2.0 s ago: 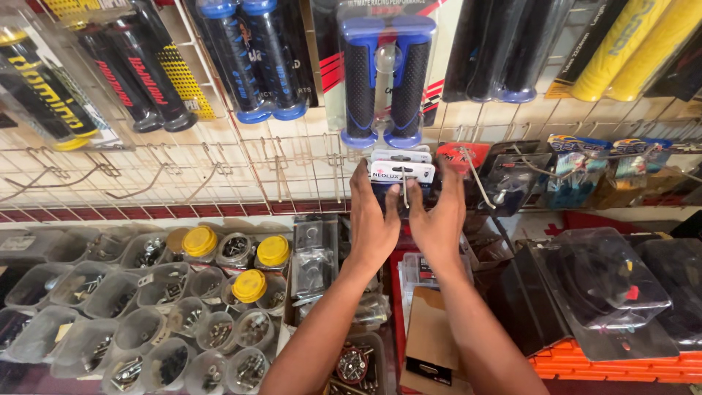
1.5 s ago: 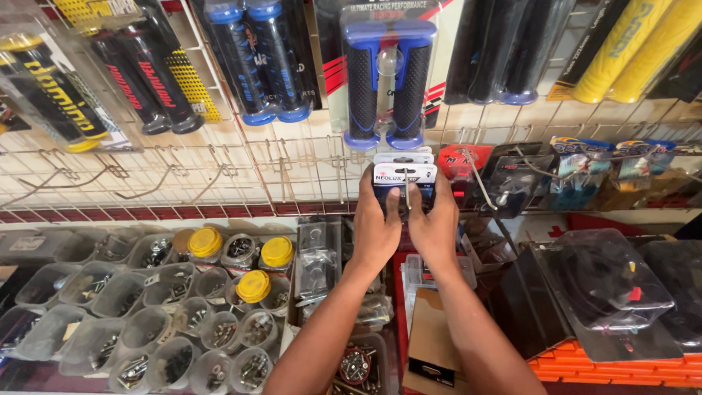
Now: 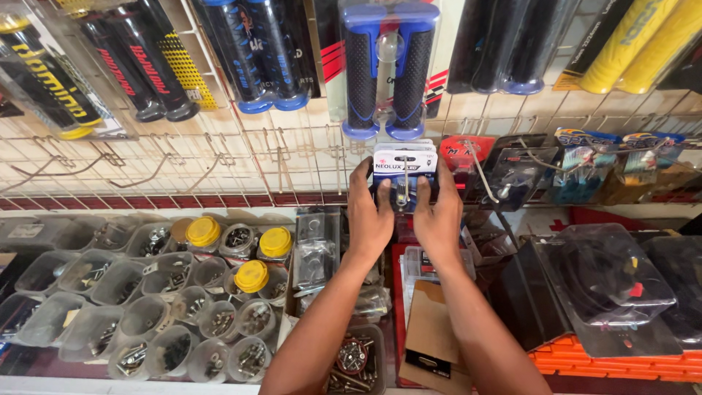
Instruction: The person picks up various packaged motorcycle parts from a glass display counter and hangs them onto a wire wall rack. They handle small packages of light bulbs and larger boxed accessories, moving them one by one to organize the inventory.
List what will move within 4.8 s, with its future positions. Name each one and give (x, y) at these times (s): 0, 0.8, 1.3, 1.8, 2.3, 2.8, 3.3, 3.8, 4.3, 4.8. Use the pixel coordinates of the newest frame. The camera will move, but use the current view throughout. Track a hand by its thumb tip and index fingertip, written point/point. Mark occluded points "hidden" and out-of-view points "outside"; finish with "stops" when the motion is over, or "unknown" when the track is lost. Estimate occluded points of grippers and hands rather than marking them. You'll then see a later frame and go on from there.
left hand: (384, 181)/(369, 158) (386, 188)/(366, 164) (388, 225)/(370, 190) (380, 275)/(364, 241) (352, 352)/(328, 319) outside outside unknown
right hand: (424, 178)/(438, 153) (425, 183)/(443, 158) (426, 225)/(451, 193) (395, 287)/(401, 250) (364, 367)/(357, 324) outside outside outside unknown

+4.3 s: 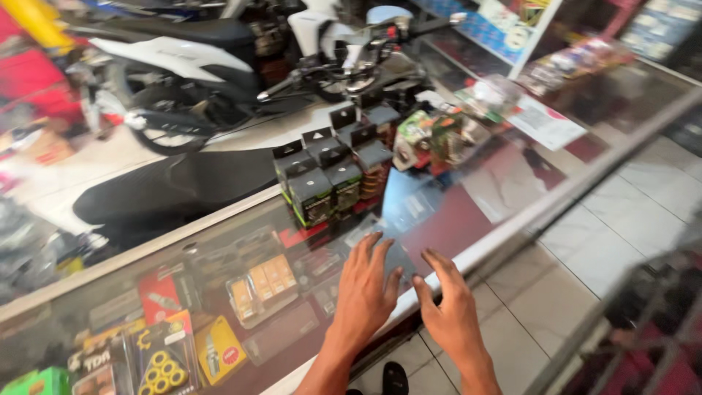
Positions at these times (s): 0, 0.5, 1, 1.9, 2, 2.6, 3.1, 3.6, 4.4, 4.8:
black and green Luximos box: (310, 196) (310, 196) (220, 157) (252, 171) (266, 184) (405, 268) (559, 307) outside outside outside
left hand: (398, 270)/(388, 239) (276, 218)/(235, 183) (252, 187)/(224, 154) (290, 207)/(246, 163) (301, 214)/(252, 167) (401, 279)/(379, 235) (512, 292)/(515, 284) (617, 328)/(614, 332) outside outside
right hand: (416, 280)/(425, 252) (332, 224)/(329, 193) (253, 175)/(239, 145) (293, 200)/(292, 150) (304, 212)/(304, 163) (402, 282)/(414, 236) (515, 323)/(554, 282) (615, 369)/(649, 343) outside outside

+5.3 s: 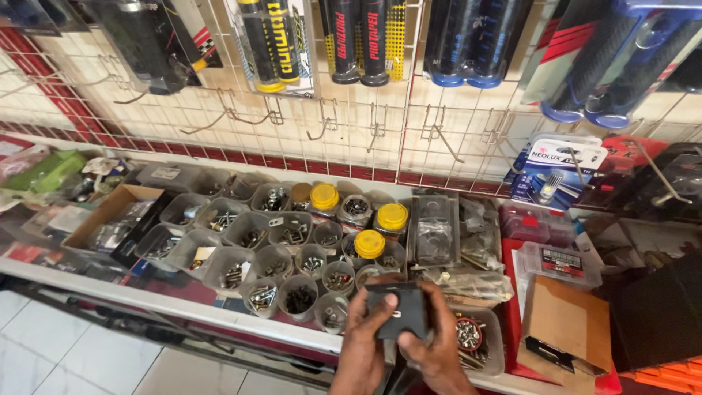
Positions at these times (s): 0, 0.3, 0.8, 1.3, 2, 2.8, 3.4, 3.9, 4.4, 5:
black and green Luximos box: (396, 311) (417, 315) (498, 274) (566, 259) (541, 207) (517, 165) (515, 159) (513, 159) (510, 158) (506, 157)
left hand: (392, 297)/(391, 284) (416, 297)/(416, 285) (509, 277)/(494, 256) (582, 287)/(541, 218) (546, 207)/(534, 167) (505, 167)/(509, 131) (510, 174)/(515, 131) (508, 185)/(511, 140) (501, 186)/(508, 139) (518, 189)/(510, 143)
right hand: (400, 336)/(409, 288) (421, 334)/(429, 293) (495, 298)/(514, 258) (560, 279)/(577, 228) (539, 211)/(562, 168) (525, 170)/(531, 145) (529, 165)/(528, 147) (527, 168)/(526, 149) (524, 168)/(525, 148) (552, 205)/(565, 174)

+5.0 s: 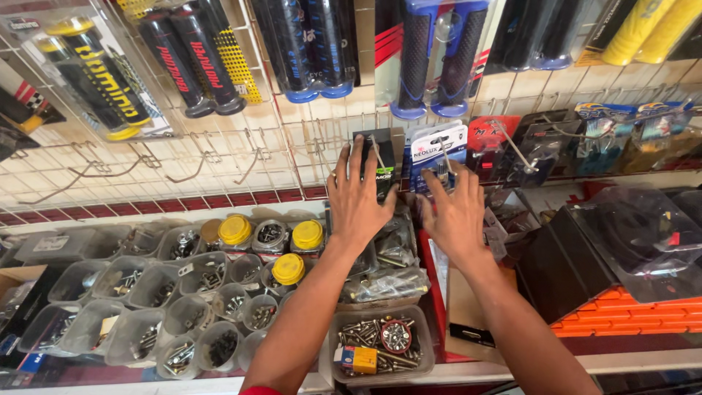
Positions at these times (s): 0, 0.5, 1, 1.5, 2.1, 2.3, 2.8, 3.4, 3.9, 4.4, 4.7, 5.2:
left hand: (394, 191)/(372, 149) (393, 191)/(369, 150) (392, 193)/(367, 151) (394, 197)/(367, 155) (387, 222)/(361, 175) (387, 241)/(361, 195) (347, 335)/(303, 304) outside outside outside outside unknown
right hand: (425, 201)/(426, 170) (424, 194)/(424, 164) (428, 195)/(433, 169) (477, 168)/(488, 143) (440, 218)/(441, 194) (408, 248)/(408, 212) (355, 332)/(343, 292) outside outside outside outside unknown

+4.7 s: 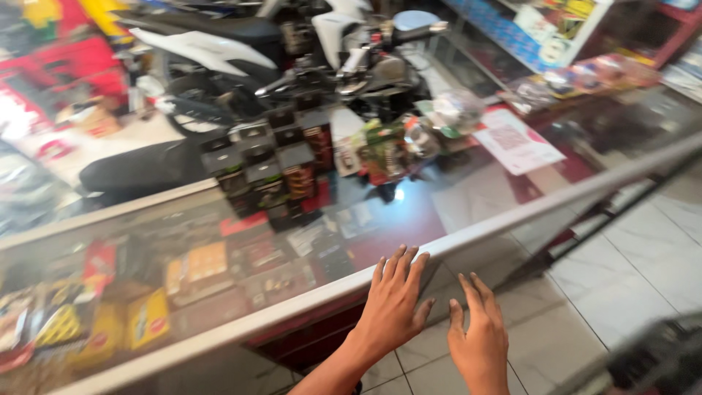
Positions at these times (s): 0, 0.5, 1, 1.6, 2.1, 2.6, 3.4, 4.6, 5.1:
black and green Luximos box: (225, 166) (225, 166) (225, 166) (225, 166) (208, 130) (207, 153) (226, 157) (314, 233) (396, 269)
left hand: (430, 304)/(422, 254) (349, 296)/(333, 250) (288, 273)/(265, 234) (245, 200)/(215, 164) (237, 154)/(181, 120) (230, 175)/(206, 151) (223, 156)/(232, 163) (319, 232)/(327, 214) (391, 293)/(397, 246)
right hand: (453, 303)/(463, 275) (360, 292)/(359, 265) (319, 262)/(319, 238) (255, 190)/(248, 166) (226, 156)/(215, 134) (225, 162)/(216, 140) (240, 175)/(224, 152) (322, 248)/(327, 211) (403, 284)/(416, 250)

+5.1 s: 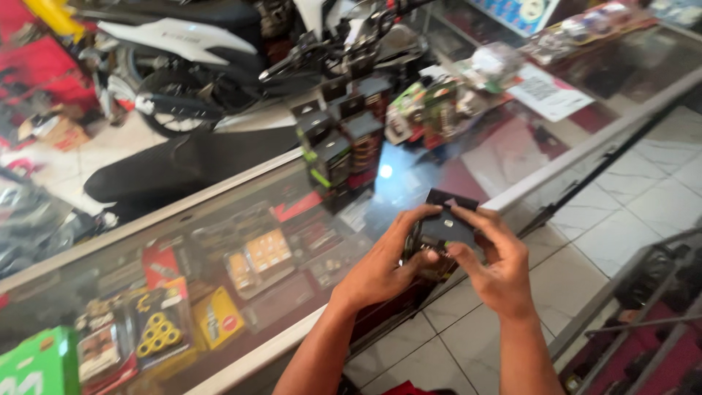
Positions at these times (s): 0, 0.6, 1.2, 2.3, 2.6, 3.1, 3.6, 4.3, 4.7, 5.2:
black and green Luximos box: (444, 230) (595, 300) (691, 326) outside outside outside hidden hidden hidden hidden
left hand: (436, 259)/(435, 207) (576, 319)/(570, 256) (660, 308)/(669, 302) outside outside outside unknown
right hand: (448, 246)/(455, 209) (596, 307)/(611, 275) (682, 338)/outside outside outside outside unknown

